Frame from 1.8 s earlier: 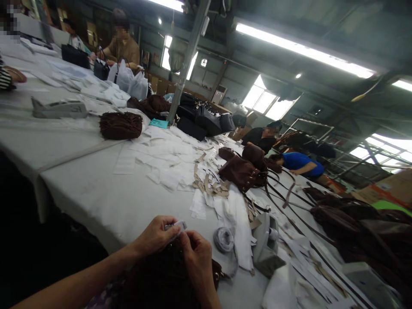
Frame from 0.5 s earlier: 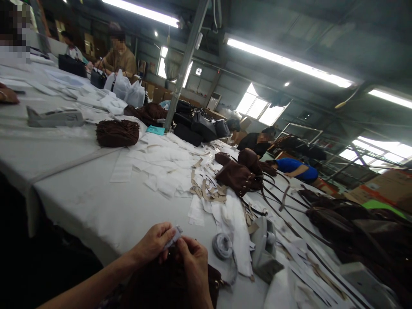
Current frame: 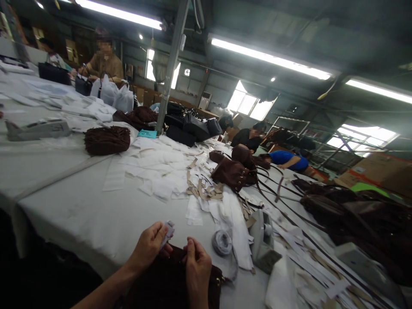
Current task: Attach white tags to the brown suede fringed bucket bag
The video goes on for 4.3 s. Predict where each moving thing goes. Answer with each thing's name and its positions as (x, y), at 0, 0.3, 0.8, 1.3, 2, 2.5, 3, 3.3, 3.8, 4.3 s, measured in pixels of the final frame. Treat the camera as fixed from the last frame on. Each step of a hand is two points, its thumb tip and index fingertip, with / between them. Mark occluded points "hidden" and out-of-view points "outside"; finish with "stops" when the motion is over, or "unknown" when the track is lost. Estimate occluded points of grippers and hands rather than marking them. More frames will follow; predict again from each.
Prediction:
brown suede fringed bucket bag: (169, 282) (196, 288) (198, 290) (198, 293) (197, 295) (170, 285) (180, 281) (177, 290) (168, 290) (169, 289)
small white-wrapped strap end: (168, 232) (171, 232) (174, 233) (175, 236) (175, 243) (175, 218) (173, 227) stops
left hand: (170, 225)/(170, 233) (171, 228)/(167, 239) (173, 233)/(170, 242) (169, 236)/(170, 230) (171, 239)/(169, 221) (173, 218)/(172, 212) (170, 263)/(178, 288) (182, 286)/(178, 284) (178, 289)/(179, 301) (183, 291)/(180, 306)
right hand: (189, 237)/(183, 243) (174, 236)/(166, 235) (171, 237)/(167, 233) (168, 244)/(163, 238) (158, 248)/(157, 240) (203, 251)/(211, 241) (191, 283)/(184, 278) (201, 283)/(197, 266) (183, 254)/(182, 264) (167, 254)/(171, 271)

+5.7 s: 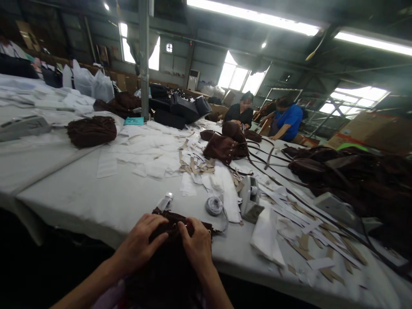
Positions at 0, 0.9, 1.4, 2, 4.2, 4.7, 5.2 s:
brown suede fringed bucket bag: (171, 262) (163, 247) (170, 251) (172, 243) (178, 212) (178, 212) (177, 230)
white paper tag: hidden hidden hidden hidden hidden (156, 159) (136, 183)
left hand: (168, 234)/(171, 226) (162, 207)/(160, 214) (162, 207)/(160, 211) (176, 246)/(176, 243) (166, 164)/(164, 159) (158, 164)/(157, 164) (143, 184)/(140, 181)
right hand: (181, 220)/(184, 220) (168, 225)/(174, 230) (198, 215)/(194, 227) (176, 242)/(172, 243) unknown

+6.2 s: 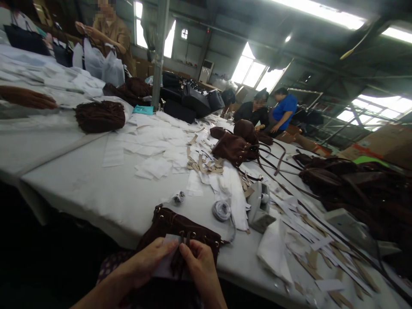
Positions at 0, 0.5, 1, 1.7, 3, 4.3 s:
white paper tag: (170, 256) (182, 255) (179, 251) (176, 258) (166, 248) (171, 260)
left hand: (179, 242)/(184, 249) (183, 253)/(189, 250) (183, 256)/(183, 257) (181, 252)/(183, 257) (169, 250)/(172, 248) (167, 271)/(177, 252)
right hand: (180, 243)/(177, 249) (192, 255)/(189, 253) (181, 262)/(177, 263) (183, 256)/(177, 268) (172, 244)/(173, 241) (186, 241)/(181, 258)

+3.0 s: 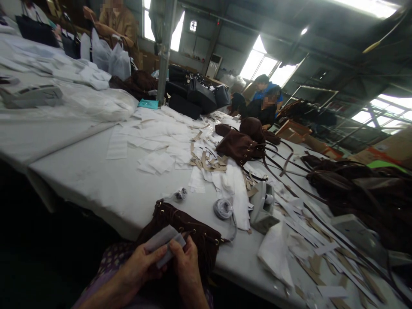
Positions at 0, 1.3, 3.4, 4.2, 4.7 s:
white paper tag: (166, 243) (170, 255) hidden (173, 254) (173, 258)
left hand: (169, 246)/(172, 243) (165, 266)/(177, 248) unknown
right hand: (172, 239)/(173, 237) (186, 238)/(180, 254) (269, 227)/(265, 236) (180, 245)/(181, 263) (181, 243)/(181, 262)

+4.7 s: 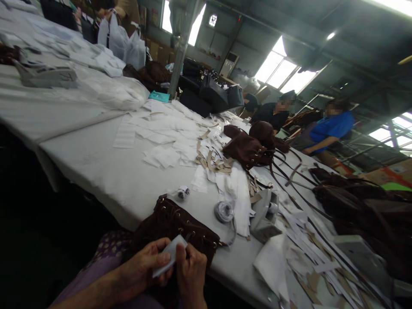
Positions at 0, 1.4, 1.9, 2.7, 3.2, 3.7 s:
left hand: (170, 254)/(174, 253) (172, 248)/(170, 248) (173, 246)/(171, 247) (167, 262)/(173, 248) (168, 245)/(169, 251) (167, 246)/(167, 255)
right hand: (179, 241)/(177, 260) (281, 221)/(277, 228) (276, 233)/(270, 244) (171, 259)/(166, 272) (169, 257)/(166, 271) (167, 260)/(165, 274)

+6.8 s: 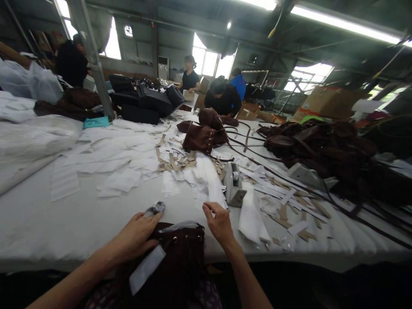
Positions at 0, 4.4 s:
brown suede fringed bucket bag: (169, 262) (166, 143)
white paper tag: (147, 269) (195, 167)
left hand: (154, 235)/(164, 216) (123, 111)/(136, 113)

